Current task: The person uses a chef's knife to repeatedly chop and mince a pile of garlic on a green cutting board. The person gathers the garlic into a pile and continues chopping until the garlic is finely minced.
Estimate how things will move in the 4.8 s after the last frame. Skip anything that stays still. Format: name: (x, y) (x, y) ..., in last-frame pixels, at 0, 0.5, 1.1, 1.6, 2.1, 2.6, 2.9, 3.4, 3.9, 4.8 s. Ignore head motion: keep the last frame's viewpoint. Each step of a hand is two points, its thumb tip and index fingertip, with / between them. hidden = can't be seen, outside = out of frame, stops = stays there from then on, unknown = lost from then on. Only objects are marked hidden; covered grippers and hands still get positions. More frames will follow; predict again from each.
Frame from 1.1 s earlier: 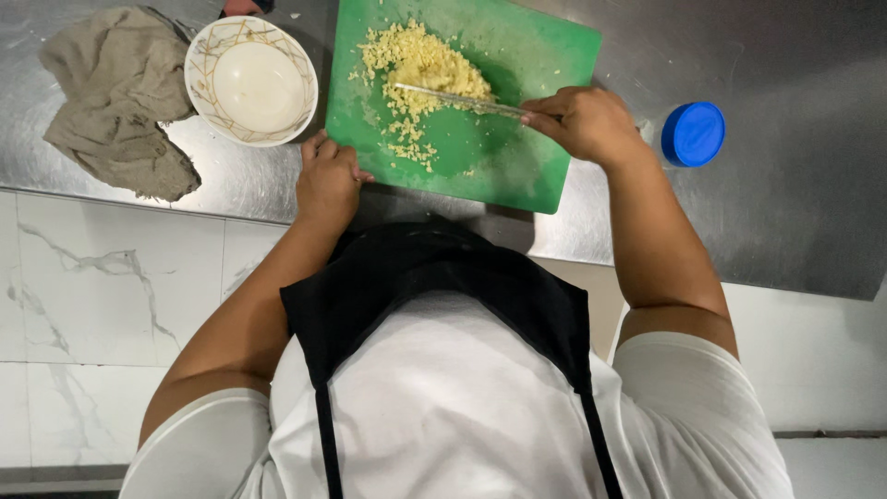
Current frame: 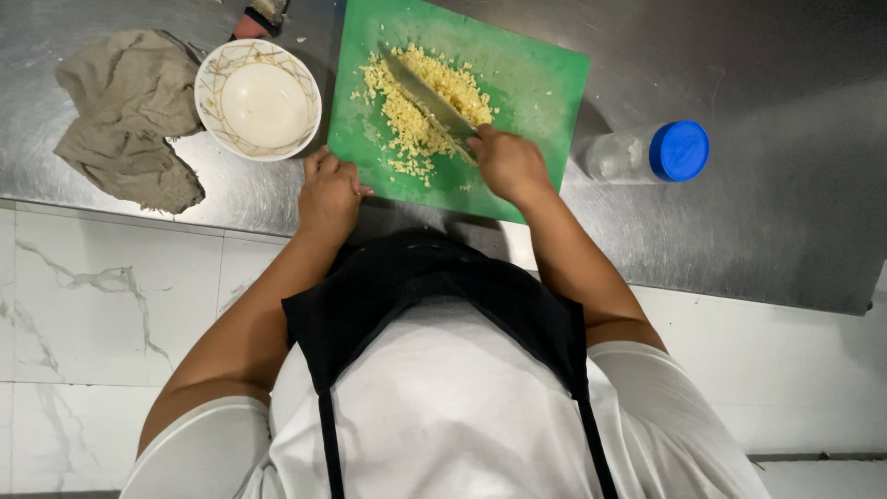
chef's knife with brown handle: (446, 116) (513, 122) (453, 102) (548, 99) (537, 99) (472, 14) (447, 25) (460, 88) (455, 113) (454, 104)
right hand: (473, 137)/(481, 132) (517, 133)/(514, 141) (471, 137)/(481, 133) (562, 127)/(569, 140) (547, 120)/(544, 132) (499, 28)/(502, 12) (478, 32)/(483, 25) (494, 100)/(495, 92) (487, 132)/(482, 127) (476, 128)/(485, 123)

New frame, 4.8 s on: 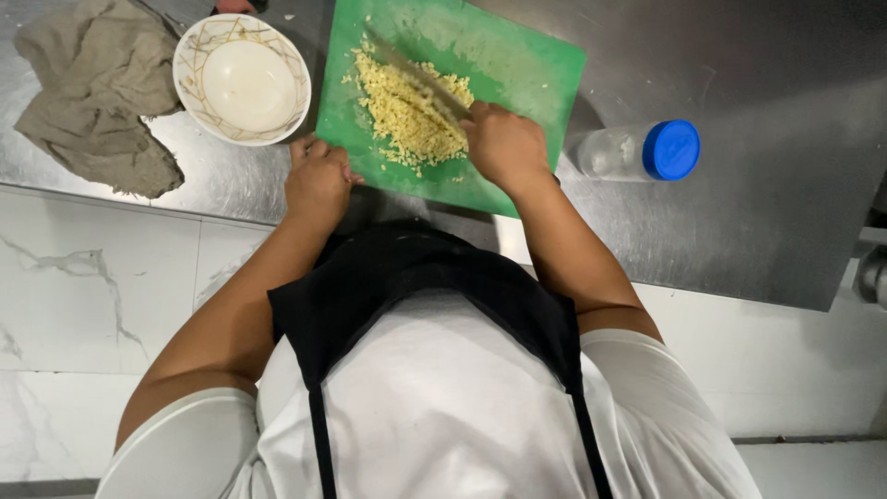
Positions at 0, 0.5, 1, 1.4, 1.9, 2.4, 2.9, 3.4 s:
chef's knife with brown handle: (446, 100) (457, 96) (455, 103) (438, 100) (427, 119) (438, 104) (456, 101) (497, 115)
right hand: (468, 126)/(477, 121) (477, 123)/(485, 119) (472, 130)/(481, 127) (459, 134)/(467, 130) (447, 142)/(454, 138) (458, 137)/(465, 128) (475, 138)/(484, 132) (495, 143)/(505, 137)

